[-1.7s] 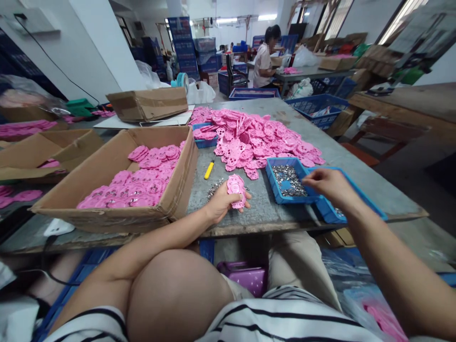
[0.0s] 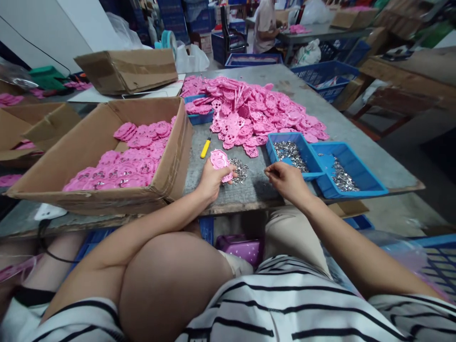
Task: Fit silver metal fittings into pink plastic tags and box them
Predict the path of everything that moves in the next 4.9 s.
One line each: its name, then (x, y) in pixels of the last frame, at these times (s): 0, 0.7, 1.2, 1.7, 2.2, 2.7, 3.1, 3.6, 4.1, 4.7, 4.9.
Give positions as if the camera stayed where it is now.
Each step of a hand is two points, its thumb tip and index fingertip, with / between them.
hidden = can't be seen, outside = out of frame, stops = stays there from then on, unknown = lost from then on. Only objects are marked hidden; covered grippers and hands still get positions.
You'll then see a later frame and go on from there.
pink plastic tag: (221, 164) (235, 173) (230, 169) (228, 170) (229, 168) (226, 163) (227, 162) (230, 167) (230, 166) (224, 159) (226, 162)
small silver metal fitting: (265, 171) (251, 171) (240, 170) (240, 173) (241, 169) (238, 167) (240, 169) (242, 173) (241, 172) (237, 165) (243, 164)
left hand: (239, 167)/(224, 159) (253, 180)/(239, 169) (248, 174)/(236, 166) (244, 174)/(233, 165) (246, 172)/(234, 163) (244, 170)/(230, 160) (246, 168)/(230, 158) (249, 173)/(236, 164) (250, 174)/(234, 162) (239, 166)/(226, 155) (239, 166)/(230, 153)
right hand: (266, 176)/(262, 176) (254, 175)/(247, 174) (245, 172)/(240, 174) (242, 174)/(241, 177) (240, 166)/(242, 171) (240, 169)/(239, 169) (239, 169)/(242, 172) (242, 170)/(244, 176) (241, 172)/(246, 175) (236, 164)/(240, 171) (242, 159)/(245, 166)

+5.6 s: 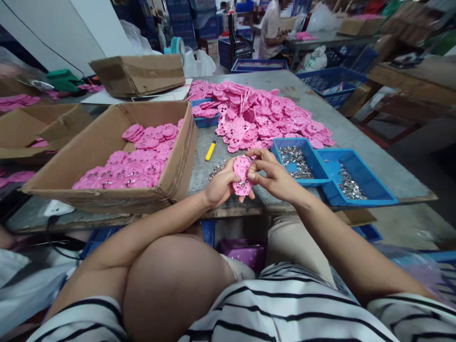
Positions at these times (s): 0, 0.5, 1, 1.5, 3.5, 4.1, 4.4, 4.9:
pink plastic tag: (242, 175) (243, 176) (243, 178) (240, 174) (165, 136) (166, 135) (162, 131) hidden
left hand: (243, 181)/(251, 156) (244, 181)/(249, 154) (247, 186)/(249, 165) (251, 182)/(247, 166) (167, 145)/(171, 141) (168, 144)/(171, 140) (167, 140)/(170, 138) (239, 140)/(235, 143)
right hand: (247, 175)/(251, 179) (247, 176)/(251, 180) (245, 178)/(250, 182) (259, 165)/(261, 173) (253, 185)/(254, 193) (262, 165)/(266, 157) (250, 160)/(259, 147) (254, 145)/(257, 151)

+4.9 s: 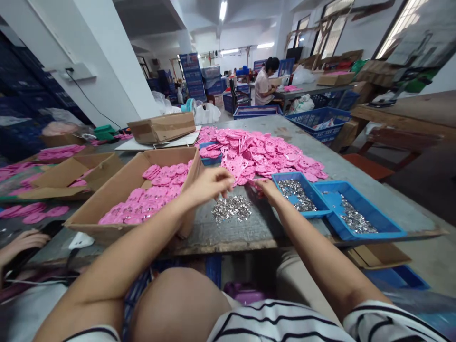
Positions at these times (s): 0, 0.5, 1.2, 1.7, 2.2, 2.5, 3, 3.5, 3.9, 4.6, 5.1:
pink plastic tag: (256, 187) (232, 205) (231, 208) (232, 209) (232, 206) (230, 203) (230, 201) (228, 203) (229, 202) (230, 201) (233, 200)
small silver metal fitting: hidden hidden hidden (256, 195) (248, 201) (243, 203) (241, 203) (241, 205) (241, 207) (241, 207) (246, 201)
left hand: (234, 181)/(231, 182) (234, 202)/(239, 202) (234, 207)/(238, 205) (236, 208)/(239, 207) (242, 211)/(240, 206) (245, 209)/(237, 202) (243, 210)/(235, 202) (243, 209)/(236, 203) (246, 209)/(236, 203) (245, 211)/(235, 203) (238, 203)/(242, 191)
right hand: (251, 180)/(255, 185) (241, 209)/(241, 200) (257, 198)/(255, 200) (257, 197)/(254, 198) (249, 201)/(249, 200) (242, 203)/(244, 203) (241, 203)/(242, 207) (240, 204)/(244, 205) (241, 209)/(240, 206) (237, 207)/(245, 211) (245, 200)/(249, 206)

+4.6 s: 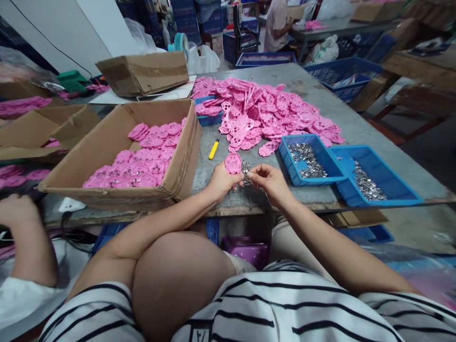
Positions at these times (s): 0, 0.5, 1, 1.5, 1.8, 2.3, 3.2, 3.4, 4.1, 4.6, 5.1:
pink plastic tag: (234, 166) (239, 164) (241, 169) (242, 170) (242, 170) (242, 170) (241, 166) (239, 167) (239, 171) stops
small silver metal fitting: (247, 173) (253, 166) (252, 169) (251, 170) (251, 170) (251, 169) (250, 169) hidden hidden hidden hidden
left hand: (250, 177)/(239, 169) (245, 168)/(250, 154) (254, 184)/(243, 160) (256, 184)/(243, 160) (257, 185)/(244, 161) (257, 184)/(244, 162) (250, 176)/(245, 155) (246, 176)/(242, 155) (241, 179)/(240, 161) (239, 172)/(241, 168) (241, 173)/(241, 167)
right hand: (243, 173)/(250, 177) (252, 165)/(256, 172) (251, 168)/(256, 176) (249, 170)/(254, 177) (249, 169)/(253, 176) (250, 170)/(254, 175) (250, 168)/(254, 171) (256, 169)/(258, 172) (300, 177)/(296, 176) (303, 166)/(300, 167) (323, 163)/(327, 160)

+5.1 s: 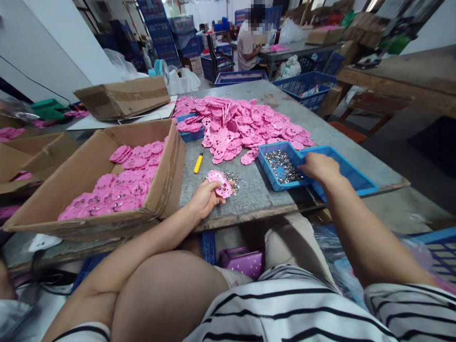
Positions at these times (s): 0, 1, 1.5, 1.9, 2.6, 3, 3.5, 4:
small blue tray of metal fittings: (284, 165) (269, 165) stops
larger blue tray of metal fittings: (338, 174) (320, 170) stops
small silver metal fitting: hidden hidden hidden (269, 164) (228, 181) (228, 182) (226, 183) (225, 185)
left hand: (224, 184)/(223, 177) (226, 185)/(226, 179) (226, 185)/(226, 178) (226, 184)/(224, 179) (234, 187)/(222, 176) (230, 187)/(219, 174) (215, 172)/(223, 169) (217, 170)/(232, 168)
right hand: (297, 164)/(301, 162) (268, 178)/(266, 178) (268, 177)/(266, 177) (270, 168)/(267, 171) (229, 184)/(230, 184) (227, 182)/(233, 188) (226, 181)/(231, 189) (226, 185)/(230, 190)

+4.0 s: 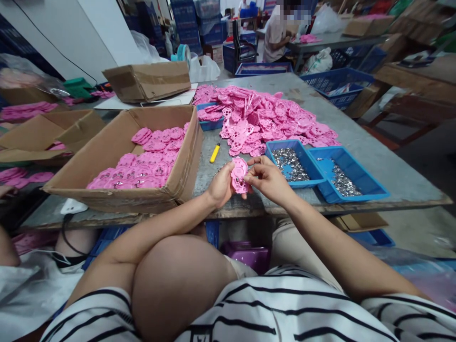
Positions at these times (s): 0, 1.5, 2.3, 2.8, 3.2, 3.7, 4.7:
pink plastic tag: (239, 176) (237, 167) (241, 166) (240, 168) (241, 169) (240, 171) (235, 170)
small blue tray of metal fittings: (294, 163) (294, 163) (294, 163) (291, 163) (298, 163) (305, 163) (305, 163)
small silver metal fitting: hidden hidden hidden hidden (299, 164) (281, 161) (246, 180)
left hand: (237, 162)/(253, 161) (237, 165)/(243, 149) (239, 165)/(246, 152) (239, 165)/(246, 153) (240, 165)/(245, 152) (251, 175)/(247, 160) (252, 181)/(243, 168)
right hand: (245, 177)/(248, 183) (245, 171)/(250, 172) (287, 173)/(285, 172) (290, 169)/(289, 169) (300, 164)/(297, 164) (277, 159)/(283, 165) (241, 179)/(249, 182)

